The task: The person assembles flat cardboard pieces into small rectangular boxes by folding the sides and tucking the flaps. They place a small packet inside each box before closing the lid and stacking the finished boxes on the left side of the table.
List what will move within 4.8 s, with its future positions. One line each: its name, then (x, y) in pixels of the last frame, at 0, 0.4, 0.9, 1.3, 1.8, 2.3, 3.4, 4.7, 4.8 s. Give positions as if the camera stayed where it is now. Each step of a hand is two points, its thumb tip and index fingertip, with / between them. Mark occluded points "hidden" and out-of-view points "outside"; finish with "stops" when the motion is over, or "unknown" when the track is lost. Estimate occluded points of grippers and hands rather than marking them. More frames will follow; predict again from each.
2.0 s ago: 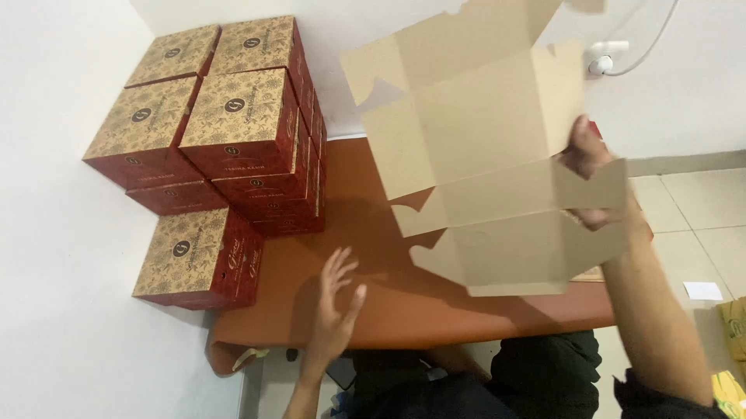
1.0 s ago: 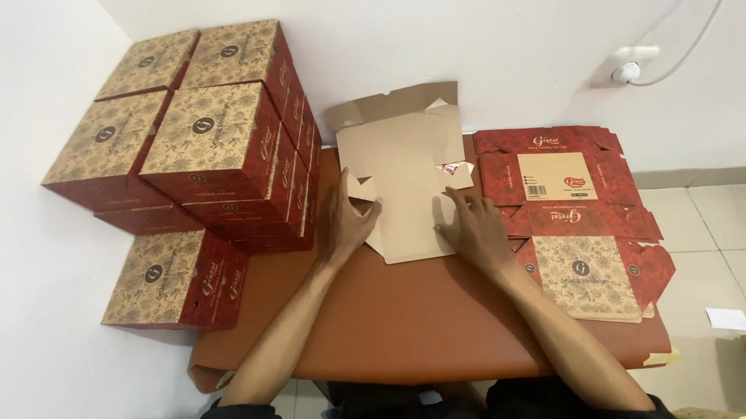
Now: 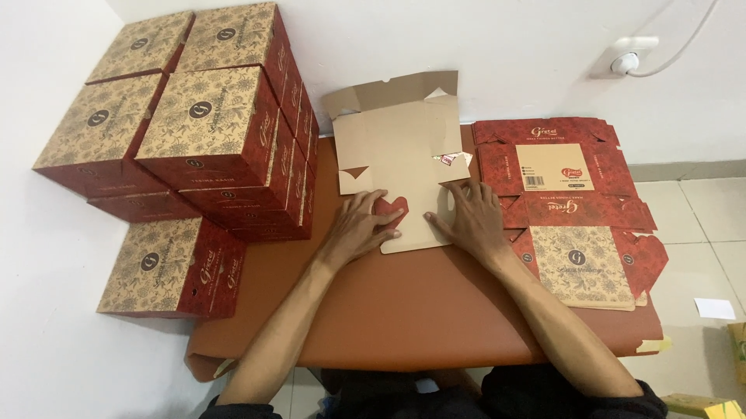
red and tan cardboard box: (401, 163) (402, 164) (405, 167) (404, 166) (407, 165) (405, 165) (401, 171) (418, 194) (414, 193)
left hand: (399, 235)/(402, 217) (397, 235)/(399, 193) (368, 229)/(381, 180) (400, 253)/(398, 232) (403, 227)/(389, 217) (386, 215)/(375, 171) (386, 218)/(388, 216) (354, 193)/(359, 185) (353, 190)/(357, 180)
right hand: (430, 214)/(446, 185) (449, 193)/(445, 172) (423, 228)/(416, 207) (451, 218)/(458, 207) (438, 225)/(452, 207) (433, 210)/(432, 173) (439, 239)/(438, 211) (468, 195)/(474, 178) (467, 193)/(470, 176)

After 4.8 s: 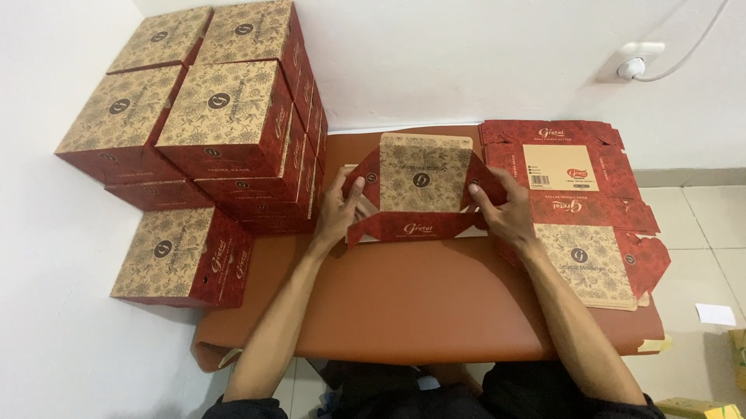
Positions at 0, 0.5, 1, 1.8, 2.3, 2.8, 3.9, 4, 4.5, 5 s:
red and tan cardboard box: (421, 187) (418, 190) (410, 199) (396, 243) (397, 245) (402, 250) (395, 215) stops
left hand: (361, 182)/(365, 174) (362, 211)/(382, 215) (389, 208)/(382, 207) (390, 257)/(402, 214) (382, 212)/(385, 196) (380, 216)/(396, 207) (379, 219)/(374, 196) (367, 210)/(354, 193) (373, 195)/(366, 181) (410, 269)/(409, 202)
right hand: (473, 188)/(476, 172) (482, 204)/(454, 208) (450, 226)/(437, 222) (438, 222)/(427, 198) (432, 231)/(450, 188) (430, 225)/(428, 194) (424, 227)/(416, 206) (424, 226)/(416, 206) (421, 224)/(417, 202) (420, 224)/(411, 208)

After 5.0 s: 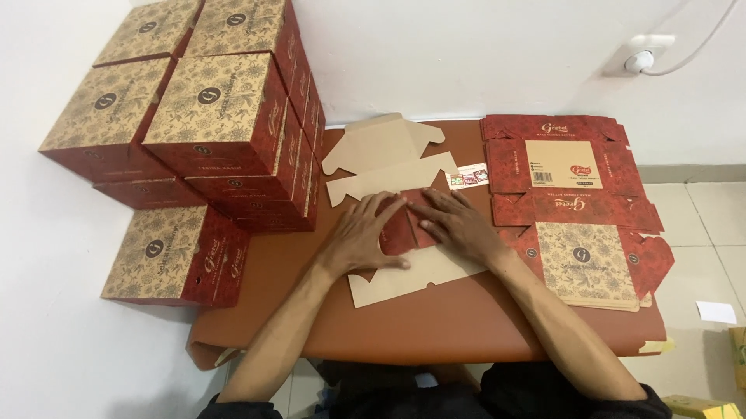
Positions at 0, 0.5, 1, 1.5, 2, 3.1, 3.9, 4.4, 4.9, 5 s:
red and tan cardboard box: (395, 212) (402, 203) (400, 204) (395, 200) (395, 180) (393, 167) (393, 182) (388, 187) (398, 200) (399, 201)
left hand: (408, 269)/(407, 200) (385, 245)/(384, 171) (376, 244)/(377, 183) (368, 244)/(368, 220) (375, 245)/(375, 245) (371, 210)/(372, 210) (389, 245)/(406, 238) (389, 269)/(405, 256) (387, 286)/(411, 268) (387, 288)/(412, 267)
right hand: (419, 223)/(409, 205) (447, 201)/(431, 178) (438, 220)/(437, 175) (436, 286)/(416, 236) (432, 231)/(435, 220) (454, 203)/(452, 202) (436, 209)/(434, 194) (441, 198)/(448, 168) (436, 202)/(442, 177) (436, 203)/(443, 176)

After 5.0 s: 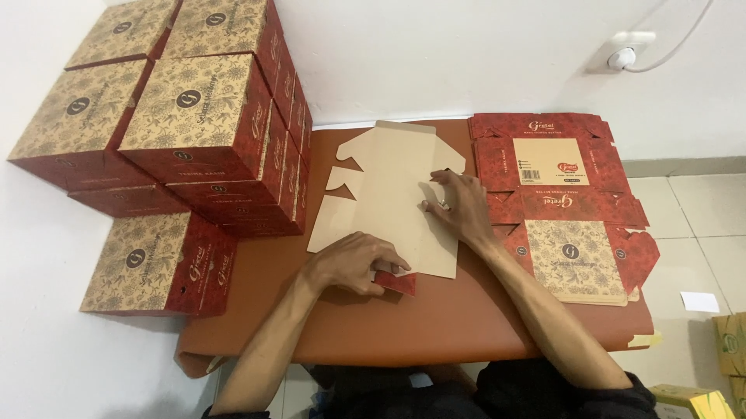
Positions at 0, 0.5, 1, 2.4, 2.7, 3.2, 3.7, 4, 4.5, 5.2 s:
red and tan cardboard box: (389, 203) (390, 207) (447, 180) (446, 186) (446, 186) (423, 176) (425, 179) (421, 178) (397, 194) (401, 203)
left hand: (379, 291)/(404, 269) (379, 276)/(399, 263) (373, 223)/(380, 213) (391, 223)/(390, 222) (398, 234)/(399, 206) (370, 212)/(370, 194) (386, 225)/(389, 205) (394, 230)/(395, 212) (396, 244)/(392, 228) (395, 237)/(399, 228)
right hand: (427, 203)/(433, 176) (437, 194)/(427, 181) (485, 183)/(471, 200) (412, 219)/(407, 211) (408, 228)/(403, 211) (457, 223)/(453, 213) (428, 214)/(427, 210) (413, 221)/(413, 218) (412, 240)/(419, 228) (423, 249)/(424, 227)

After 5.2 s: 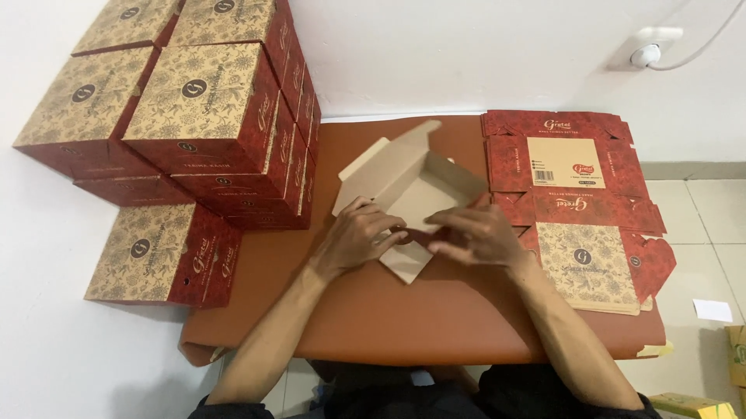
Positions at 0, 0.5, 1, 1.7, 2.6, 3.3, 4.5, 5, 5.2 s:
red and tan cardboard box: (408, 200) (402, 182) (401, 181) (398, 179) (394, 180) (392, 171) (388, 187) stops
small white printed packet: hidden hidden hidden hidden hidden hidden (456, 224) (465, 224) (491, 193)
left hand: (401, 234)/(404, 225) (389, 230)/(402, 219) (396, 222)/(398, 207) (405, 222)/(403, 196) (392, 215)/(395, 208) (378, 208)/(380, 209) (351, 210)/(362, 214) (351, 212)/(362, 215) (356, 216)/(366, 219)
right hand: (429, 248)/(430, 225) (476, 221)/(459, 214) (438, 215)/(452, 213) (427, 220)/(438, 214) (423, 226)/(426, 218) (431, 211)/(433, 183) (443, 252)/(450, 199) (451, 231)/(449, 190) (478, 190)/(489, 173)

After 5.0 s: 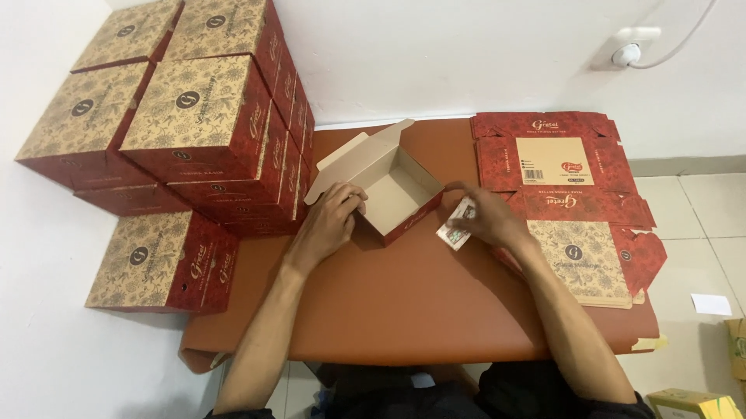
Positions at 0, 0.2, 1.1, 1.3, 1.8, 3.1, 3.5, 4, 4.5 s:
red and tan cardboard box: (382, 190) (384, 188) (411, 230) (410, 227) (416, 206) (404, 198) stops
small white printed packet: (459, 223) (482, 192) (415, 260) (415, 260) (415, 260) hidden hidden hidden hidden
left hand: (348, 215)/(358, 217) (352, 218)/(362, 221) (373, 201)/(368, 164) (368, 196)/(359, 166) (347, 191)/(352, 171) (385, 223)/(394, 208) (385, 228)/(392, 215) (393, 244)/(392, 189) (395, 245)/(378, 185)
right hand: (446, 231)/(443, 191) (471, 189)/(481, 172) (469, 176)/(480, 183) (471, 194)/(473, 177) (463, 182)/(469, 178) (430, 217)/(424, 203) (427, 224)/(425, 211) (424, 227)/(421, 212) (432, 211)/(430, 184)

